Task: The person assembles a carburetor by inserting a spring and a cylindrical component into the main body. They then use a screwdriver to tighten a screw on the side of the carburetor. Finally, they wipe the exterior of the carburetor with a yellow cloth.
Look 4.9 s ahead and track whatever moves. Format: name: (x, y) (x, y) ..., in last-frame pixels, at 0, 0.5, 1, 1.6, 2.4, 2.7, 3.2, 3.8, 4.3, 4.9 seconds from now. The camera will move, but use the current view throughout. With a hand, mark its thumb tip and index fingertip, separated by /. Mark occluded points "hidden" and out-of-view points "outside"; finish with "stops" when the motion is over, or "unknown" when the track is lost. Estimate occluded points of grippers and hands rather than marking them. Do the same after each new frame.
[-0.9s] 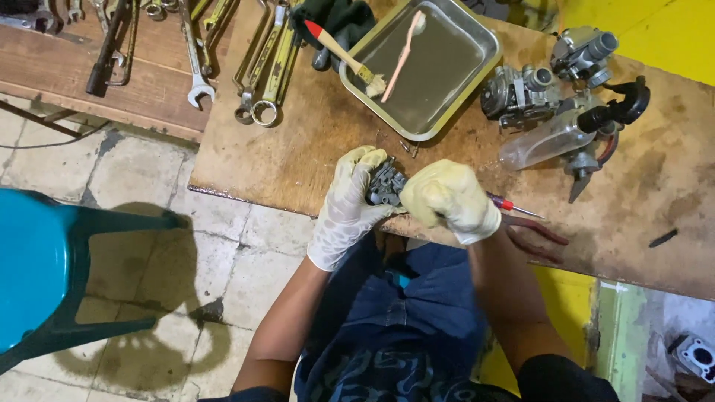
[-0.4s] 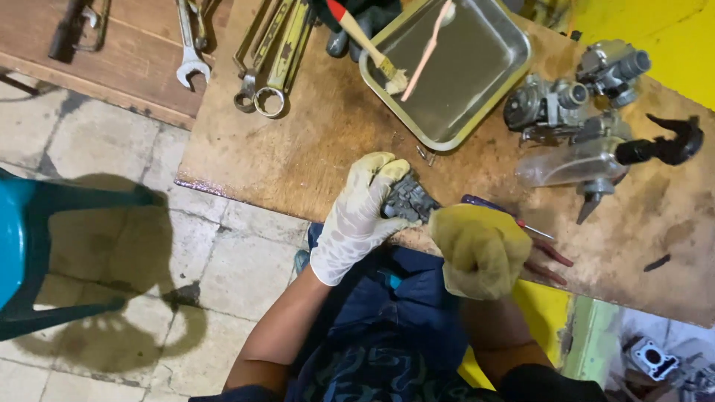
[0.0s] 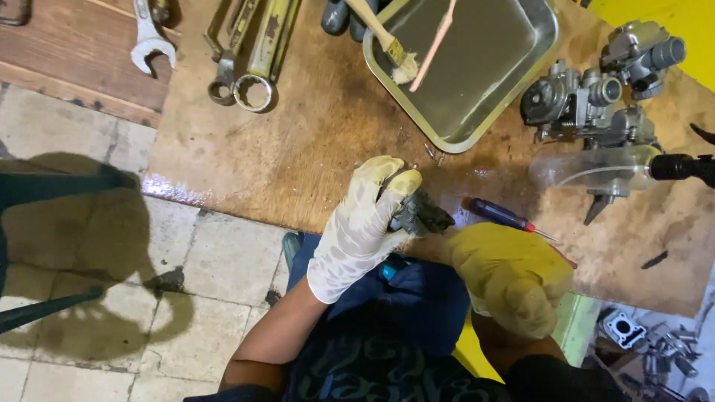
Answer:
small grey carburetor body: (420, 213) (422, 216) (420, 219) (422, 221) (424, 227) (422, 225) (421, 222) stops
black and red handled screwdriver: hidden hidden hidden (484, 256) (495, 274) (486, 272) (521, 283) (520, 287) (525, 299) (539, 288)
left hand: (412, 216)/(413, 177) (429, 237)/(420, 182) (425, 242)/(422, 183) (422, 246)/(422, 186) (433, 256)/(422, 186) stops
right hand: (501, 260)/(513, 260) (560, 248)/(595, 253) (497, 301)/(494, 304) (473, 270)/(498, 239) (477, 282)/(486, 247) (485, 281)/(493, 255) (482, 289)/(492, 279) (510, 295)/(520, 263) (549, 327)/(516, 312) (563, 292)/(549, 285)

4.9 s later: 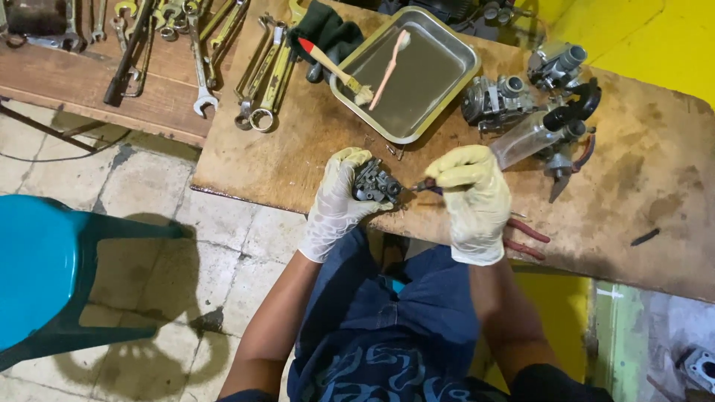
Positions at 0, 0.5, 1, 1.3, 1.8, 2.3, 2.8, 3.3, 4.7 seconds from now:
black and red handled screwdriver: (428, 185) (412, 185) (413, 193) (410, 193) (404, 194) (406, 192) (410, 191) (416, 187) hidden
right hand: (441, 182)/(437, 184) (411, 176)/(406, 179) (395, 192)/(405, 180) (396, 188)/(404, 178) (405, 196)/(402, 176) (408, 192)/(411, 168) (414, 196)/(405, 171) (412, 186)/(410, 175) (383, 186)/(390, 190)

